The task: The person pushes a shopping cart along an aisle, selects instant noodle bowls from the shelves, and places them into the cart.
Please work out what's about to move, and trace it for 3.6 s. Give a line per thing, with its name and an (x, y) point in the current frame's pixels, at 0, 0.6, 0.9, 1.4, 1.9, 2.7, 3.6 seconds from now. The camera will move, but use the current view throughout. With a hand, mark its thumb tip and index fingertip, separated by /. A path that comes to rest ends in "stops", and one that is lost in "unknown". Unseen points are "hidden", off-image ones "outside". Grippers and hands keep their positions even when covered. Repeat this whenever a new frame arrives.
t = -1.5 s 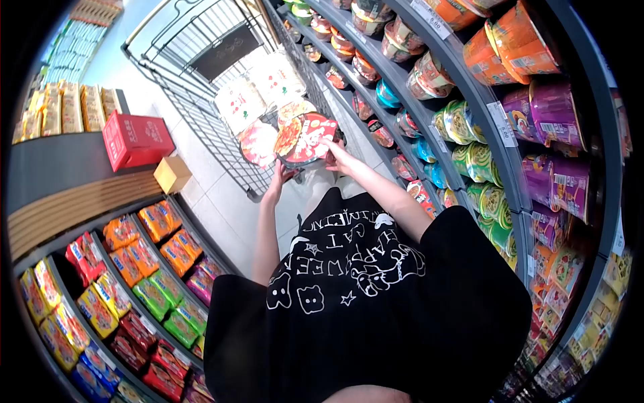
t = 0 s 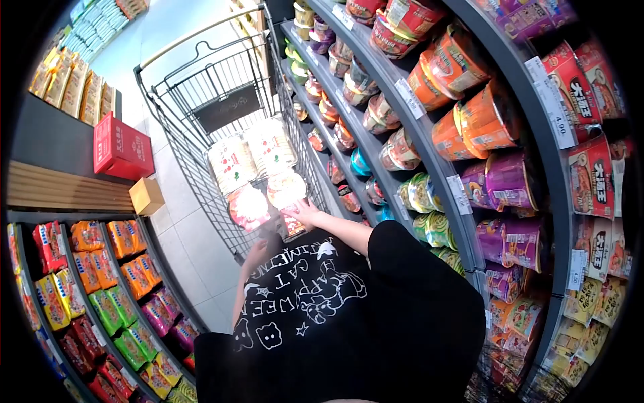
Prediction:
orange instant noodle bowl: (489, 118) (489, 120) (494, 116) (386, 142) (260, 195) (230, 202) (237, 206)
purple instant noodle bowl: (511, 181) (511, 181) (511, 181) (511, 181) (511, 181) (511, 179) (455, 161)
left hand: (269, 245)/(269, 241) (278, 240)/(282, 234) (272, 235)/(273, 228) (251, 214)/(257, 204) (245, 211)/(252, 207) (231, 211)/(234, 209) (245, 222)/(247, 215)
right hand: (308, 229)/(284, 210) (463, 122)/(508, 153) (473, 103)/(523, 151) (332, 179)/(404, 175) (293, 230)/(315, 179) (470, 187)/(508, 204) (400, 180)/(471, 192)

